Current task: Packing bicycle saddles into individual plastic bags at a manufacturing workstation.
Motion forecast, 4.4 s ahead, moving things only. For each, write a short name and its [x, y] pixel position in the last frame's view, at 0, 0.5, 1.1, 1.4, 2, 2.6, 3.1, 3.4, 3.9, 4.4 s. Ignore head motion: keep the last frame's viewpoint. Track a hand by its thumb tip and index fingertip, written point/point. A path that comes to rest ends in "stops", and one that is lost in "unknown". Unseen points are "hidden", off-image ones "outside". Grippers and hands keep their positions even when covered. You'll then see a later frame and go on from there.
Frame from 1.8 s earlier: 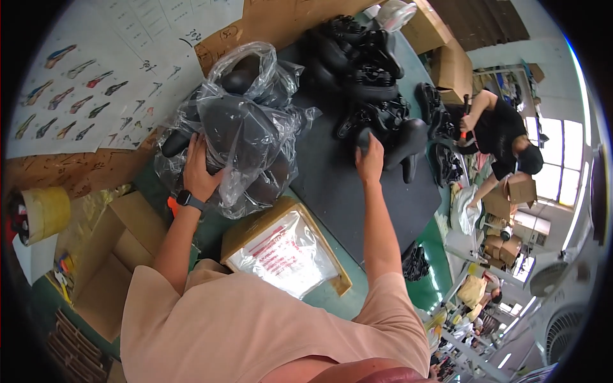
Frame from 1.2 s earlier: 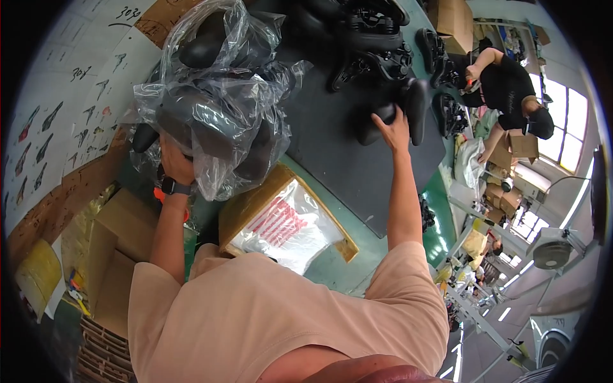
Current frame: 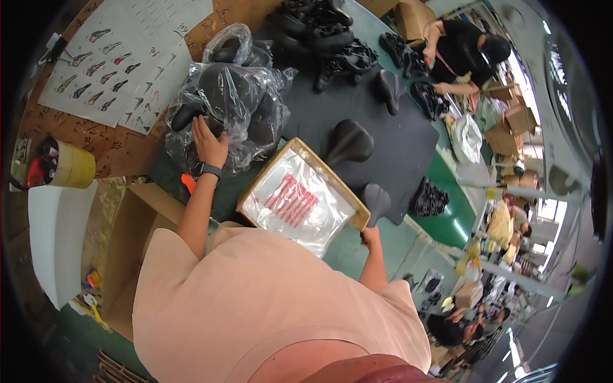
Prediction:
black bicycle saddle: [374, 202] [340, 288] [359, 287] [359, 279] [364, 277] [328, 232] [319, 174] [248, 68] [239, 78] [244, 87]
black bicycle saddle: [350, 142] [350, 142] [350, 142] [350, 142] [350, 142] [350, 142] [350, 142] [350, 142] [360, 148] [373, 247]
clear plastic bag with red print: [295, 201] [295, 201] [297, 209] [308, 233] [294, 230] [274, 212] [326, 173] [253, 65] [235, 80] [244, 87]
left hand: [220, 131]/[202, 115] [325, 236]/[321, 230] [314, 229]/[315, 229] [313, 263]/[319, 261] [258, 237]/[265, 231] [252, 193]/[263, 194] [285, 221]/[277, 188] [240, 80]/[247, 82] [209, 108]/[197, 102] [303, 192]/[302, 181]
right hand: [357, 226]/[362, 228] [331, 296]/[326, 293] [349, 290]/[343, 284] [344, 289]/[334, 270] [338, 296]/[339, 272] [306, 272]/[315, 246] [299, 220]/[312, 196] [335, 165]/[352, 144] [341, 154]/[375, 160] [383, 257]/[370, 254]

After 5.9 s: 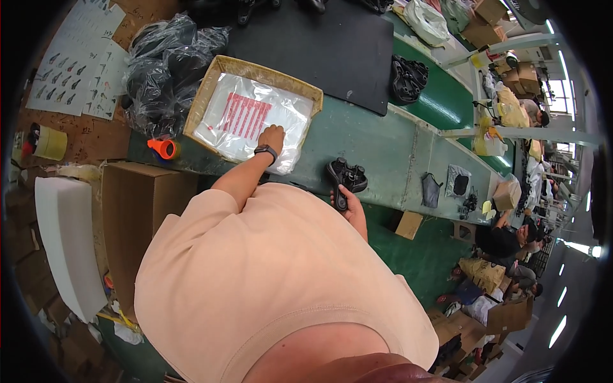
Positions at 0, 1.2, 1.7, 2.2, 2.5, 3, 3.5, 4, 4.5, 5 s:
black bicycle saddle: [346, 179] [299, 136] [287, 145] [266, 142] [280, 135] [231, 124] [205, 52] [149, 27] [166, 35] [166, 37]
black bicycle saddle: [244, 4] [244, 4] [244, 4] [244, 4] [244, 4] [244, 4] [244, 4] [244, 4] [252, 5] [274, 63]
clear plastic bag with red print: [251, 117] [241, 119] [236, 124] [228, 129] [230, 132] [201, 128] [203, 55] [161, 34] [174, 45] [174, 48]
left hand: [285, 134]/[280, 133] [215, 135]/[212, 137] [251, 151]/[245, 154] [252, 174]/[261, 175] [188, 152]/[197, 148] [180, 103]/[189, 108] [171, 113]/[171, 111] [164, 48]/[149, 39] [170, 66]/[160, 52] [170, 66]/[160, 57]
right hand: [340, 184]/[336, 188] [297, 167]/[295, 148] [289, 180]/[284, 158] [268, 174]/[269, 161] [280, 166]/[279, 155] [256, 161]/[263, 117] [210, 73]/[221, 58] [186, 50]/[182, 47] [244, 22]/[265, 14] [295, 26]/[302, 20]

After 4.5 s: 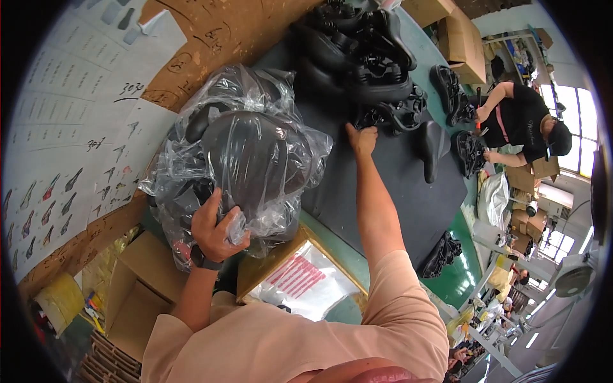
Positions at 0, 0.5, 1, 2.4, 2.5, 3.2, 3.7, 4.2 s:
black bicycle saddle: [433, 146] [433, 146] [433, 146] [439, 236] [422, 251] [403, 267] [390, 277] [390, 277]
black bicycle saddle: [375, 117] [361, 245] stops
black bicycle saddle: hidden [407, 93] [401, 93] [386, 205] stops
bunch of black bicycle saddles: [374, 31] [374, 31] [374, 31] [374, 31] [374, 31] [360, 30] [394, 86] [421, 227]
left hand: [245, 226]/[237, 204] [247, 236]/[235, 211] [242, 243]/[225, 214] [248, 230]/[236, 205] [250, 231]/[237, 206] [251, 240]/[242, 219] [250, 232]/[238, 205] [254, 231]/[242, 202]
right hand: [349, 125]/[376, 129] [402, 212]/[411, 198] [394, 98]/[411, 94] [431, 225]/[438, 228] [430, 237]/[437, 238] [337, 9]/[355, 5] [396, 78]/[399, 80] [431, 192]/[433, 176]

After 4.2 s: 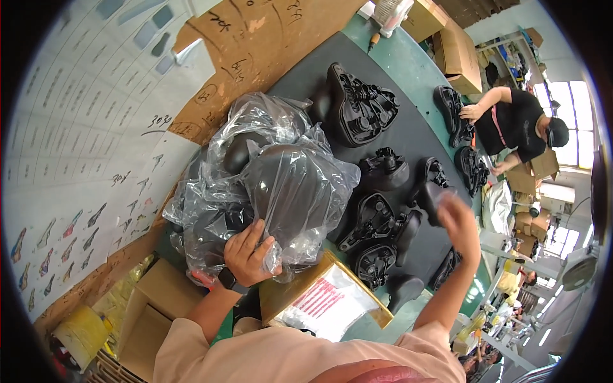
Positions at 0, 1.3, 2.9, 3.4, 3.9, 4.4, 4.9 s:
black bicycle saddle: [292, 193] [284, 196] [286, 221] [286, 221] hidden hidden hidden
black bicycle saddle: [404, 290] [404, 290] [371, 342] [351, 353] [344, 350] [354, 330] [338, 334]
wide black bicycle saddle: [359, 107] [385, 186] [435, 225] hidden hidden hidden hidden
black bicycle saddle: [385, 169] [424, 211] [427, 245] hidden hidden hidden hidden
clear plastic bag with red print: [295, 196] [286, 200] [286, 221] [286, 221] hidden hidden hidden
clear plastic bag with red print: [324, 302] [324, 302] [324, 302] [323, 301] [321, 305] [317, 329] [305, 339]
left hand: [283, 262]/[273, 236] [274, 250]/[264, 229] [339, 314]/[334, 311] [343, 321]/[343, 316] [339, 310]/[337, 306] [330, 344]/[329, 338] [319, 355]/[320, 349]
right hand: [442, 211]/[443, 195] [401, 213]/[401, 205] [375, 350]/[365, 344] [350, 357]/[339, 353] [341, 356]/[334, 352] [339, 364]/[340, 350] [328, 373]/[328, 357]

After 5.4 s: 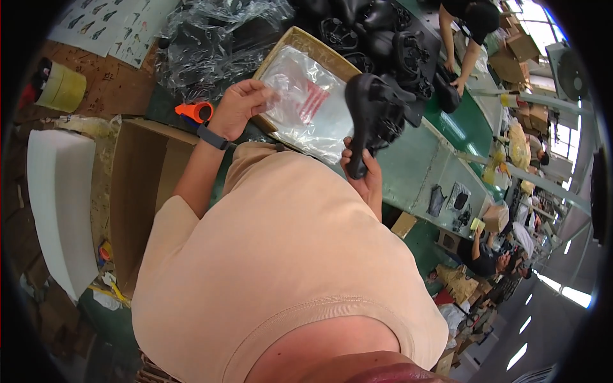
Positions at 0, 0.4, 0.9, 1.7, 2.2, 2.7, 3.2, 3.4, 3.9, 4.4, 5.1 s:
black bicycle saddle: [375, 115] [327, 96] [357, 91] outside outside outside outside outside hidden hidden hidden
black bicycle saddle: [395, 94] [395, 94] [395, 94] [395, 94] [387, 98] [367, 172] [396, 179] [400, 158] [359, 114] [380, 104] [395, 71]
clear plastic bag with red print: [299, 94] [291, 102] [310, 82] outside outside outside outside outside hidden hidden hidden
clear plastic bag with red print: hidden hidden hidden [307, 99] [307, 99] [307, 99] [306, 102] [317, 102] [338, 118] [339, 100] [321, 87]
left hand: [266, 89]/[270, 89] [305, 120]/[308, 124] [329, 47]/[336, 51] outside outside [346, 126]/[340, 119] [335, 117]/[333, 120] [337, 120]/[337, 123] [352, 146]/[354, 149] [367, 135]/[367, 140] [285, 61]/[294, 63]
right hand: [364, 152]/[355, 135] [331, 129]/[325, 119] [356, 128]/[375, 99] [405, 42]/[402, 34] [406, 95]/[411, 107] [349, 191]/[356, 197] [387, 201]/[378, 195] [390, 184]/[387, 172] [379, 149]/[373, 134] [389, 137]/[384, 124] [388, 116]/[376, 101]

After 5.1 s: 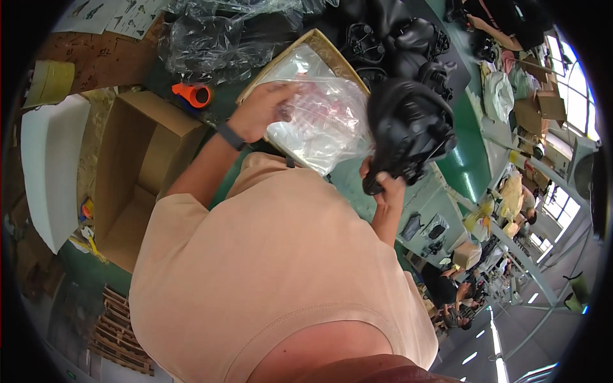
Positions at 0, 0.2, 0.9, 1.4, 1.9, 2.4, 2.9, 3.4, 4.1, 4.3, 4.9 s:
black bicycle saddle: [376, 86] [376, 86] [376, 86] [401, 141] [375, 205] [378, 202] [345, 131] [344, 127] outside [325, 4] [317, 9]
black bicycle saddle: [363, 44] [363, 44] [363, 44] [363, 44] [363, 44] [363, 44] [363, 44] [363, 44] [363, 44] [366, 41] [384, 183]
black bicycle saddle: [407, 129] [371, 111] [329, 10] [329, 10] hidden hidden hidden hidden hidden hidden hidden
clear plastic bag with red print: [324, 113] [367, 87] [329, 11] [329, 11] hidden hidden hidden hidden hidden hidden hidden
clear plastic bag with red print: hidden hidden [309, 105] [309, 105] [307, 105] [307, 105] [306, 130] [327, 117] [299, 7] [310, 14] [315, 11]
left hand: [290, 81]/[301, 84] [380, 75]/[381, 77] [300, 81]/[300, 71] [344, 146]/[340, 141] [332, 138]/[328, 135] [322, 135]/[321, 134] [311, 149]/[315, 153] [327, 114]/[333, 116] [227, 27]/[232, 28] [246, 44]/[250, 42] [335, 137]/[334, 128]
right hand: [380, 174]/[375, 149] [356, 149]/[399, 120] [370, 111]/[371, 111] [401, 157]/[397, 161] [375, 207]/[364, 201] [371, 212]/[362, 209] [343, 170]/[335, 157] [332, 166]/[373, 141] [333, 56]/[334, 65] [346, 40]/[340, 45] [364, 200]/[385, 201]

